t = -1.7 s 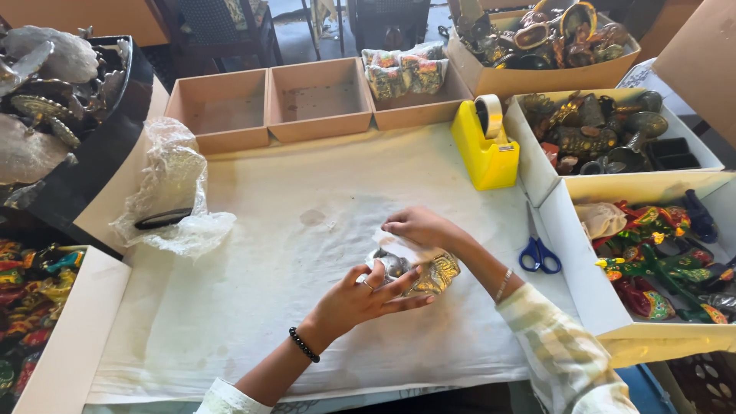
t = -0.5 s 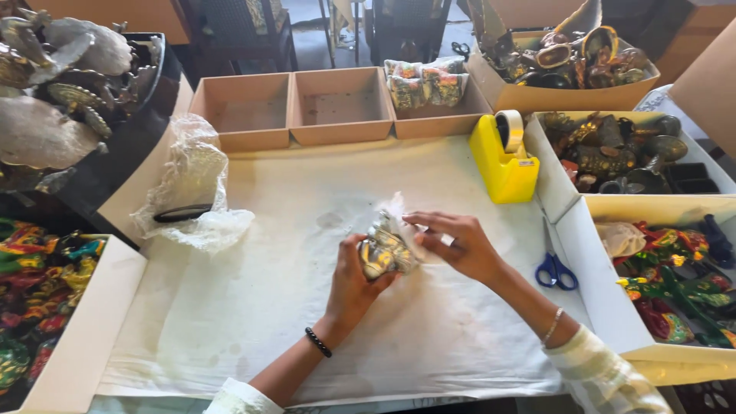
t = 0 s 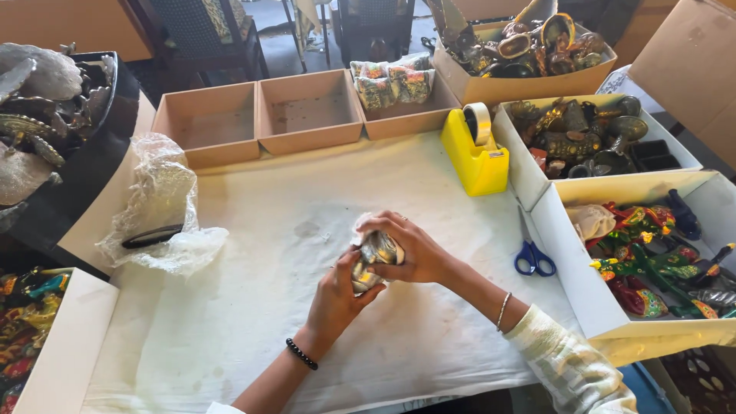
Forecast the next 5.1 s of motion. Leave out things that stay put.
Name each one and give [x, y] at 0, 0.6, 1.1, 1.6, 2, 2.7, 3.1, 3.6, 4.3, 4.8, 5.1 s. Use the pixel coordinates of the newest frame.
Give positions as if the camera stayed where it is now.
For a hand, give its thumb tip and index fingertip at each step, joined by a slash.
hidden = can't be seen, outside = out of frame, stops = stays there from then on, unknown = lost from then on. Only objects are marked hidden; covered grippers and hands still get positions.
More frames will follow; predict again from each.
silver and gold metal figurine: [375, 258] [381, 254] [368, 259] [379, 270] [376, 266] [387, 255] [393, 262] [380, 278] [380, 276] [388, 265] [394, 270]
small white wiping cloth: [363, 223] [419, 254] [367, 233] [388, 262] [384, 249] [420, 226] [404, 229] [385, 266] [382, 265] [394, 231] [390, 241]
left hand: [381, 286]/[355, 251] [385, 283]/[356, 226] [386, 284]/[362, 246] [387, 291]/[376, 261] [387, 288]/[363, 250] [388, 282]/[361, 231] [390, 288]/[376, 244] [391, 293]/[366, 272] [390, 288]/[372, 258] [389, 288]/[367, 249] [392, 290]/[376, 256]
right hand: [371, 269]/[360, 226] [409, 227]/[392, 222] [383, 277]/[363, 253] [394, 282]/[390, 256] [390, 271]/[380, 229] [427, 225]/[430, 218] [411, 229]/[400, 232] [388, 273]/[387, 266] [395, 258]/[388, 253] [407, 229]/[407, 240] [402, 246]/[399, 248]

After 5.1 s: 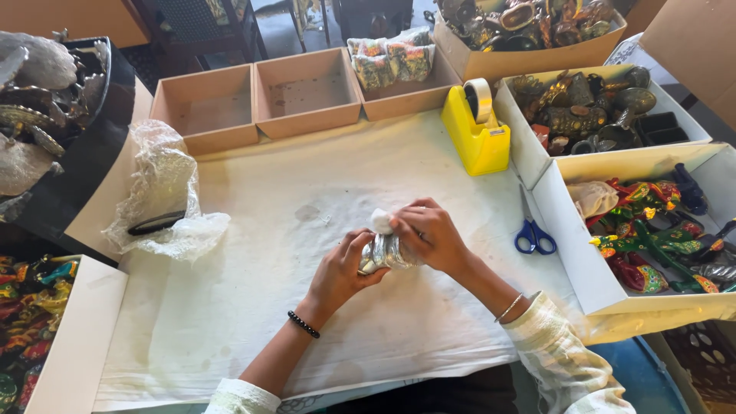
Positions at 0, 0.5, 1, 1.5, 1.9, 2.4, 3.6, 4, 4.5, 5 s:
silver and gold metal figurine: [388, 251] [380, 234] [367, 229] [370, 228] [373, 238] [400, 244] [373, 235] [375, 227] stops
small white wiping cloth: [382, 221] [427, 239] [401, 210] [415, 236] [389, 238] [417, 215] [374, 259] [415, 213] [382, 250] [390, 248]
left hand: [386, 270]/[369, 236] [382, 259]/[355, 221] [377, 251]/[349, 219] [374, 248]/[345, 219] [380, 261]/[352, 225] [381, 271]/[400, 247] [355, 257]/[344, 207] [344, 244]/[358, 208] [351, 256]/[360, 213] [353, 255]/[359, 214]
right hand: [393, 226]/[391, 228] [418, 211]/[427, 232] [417, 206]/[412, 210] [419, 234]/[424, 230] [396, 245]/[397, 242] [418, 204]/[415, 206] [377, 268]/[376, 257] [413, 211]/[419, 199] [382, 244]/[390, 237] [390, 249]/[398, 241]

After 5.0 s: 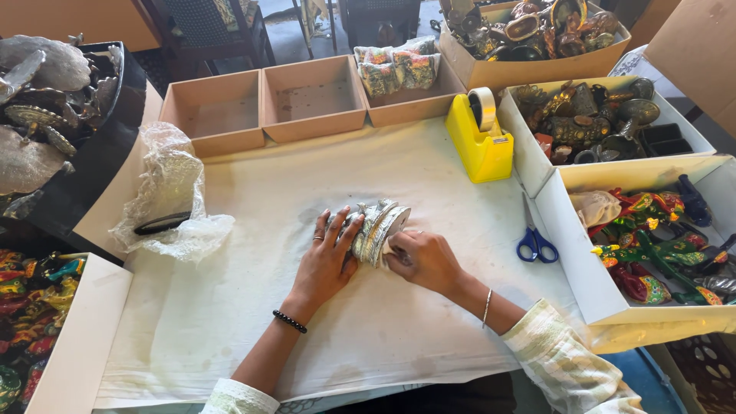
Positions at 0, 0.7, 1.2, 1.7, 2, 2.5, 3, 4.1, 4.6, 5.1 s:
small white wiping cloth: [391, 253] [399, 239] [400, 241] [398, 253] [391, 249] [379, 270] [398, 253] [402, 251] [395, 266] [387, 285]
right hand: [391, 253]/[398, 246] [401, 229]/[403, 222] [406, 226]/[404, 220] [401, 235]/[402, 233] [392, 236]/[399, 231] [380, 262]/[395, 254] [397, 235]/[394, 226] [408, 222]/[409, 215] [396, 246]/[395, 234] [386, 273]/[384, 264]

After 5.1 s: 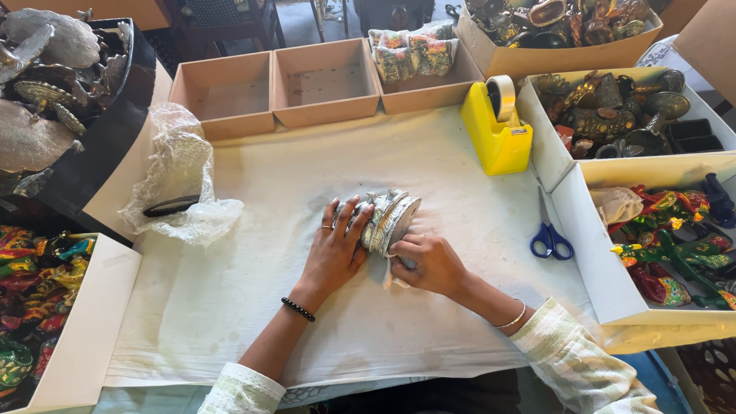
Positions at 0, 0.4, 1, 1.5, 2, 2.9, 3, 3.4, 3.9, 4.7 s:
small white wiping cloth: [397, 276] [396, 276] [415, 242] [391, 245] [421, 226] [428, 233] [437, 236] [413, 248] [412, 243] [398, 239]
right hand: [396, 264]/[394, 255] [396, 264]/[397, 258] [419, 217]/[419, 210] [395, 262]/[391, 257] [425, 212]/[421, 195] [428, 214]/[417, 204] [436, 212]/[424, 204] [416, 223]/[405, 213] [414, 227]/[407, 207] [399, 247]/[391, 242]

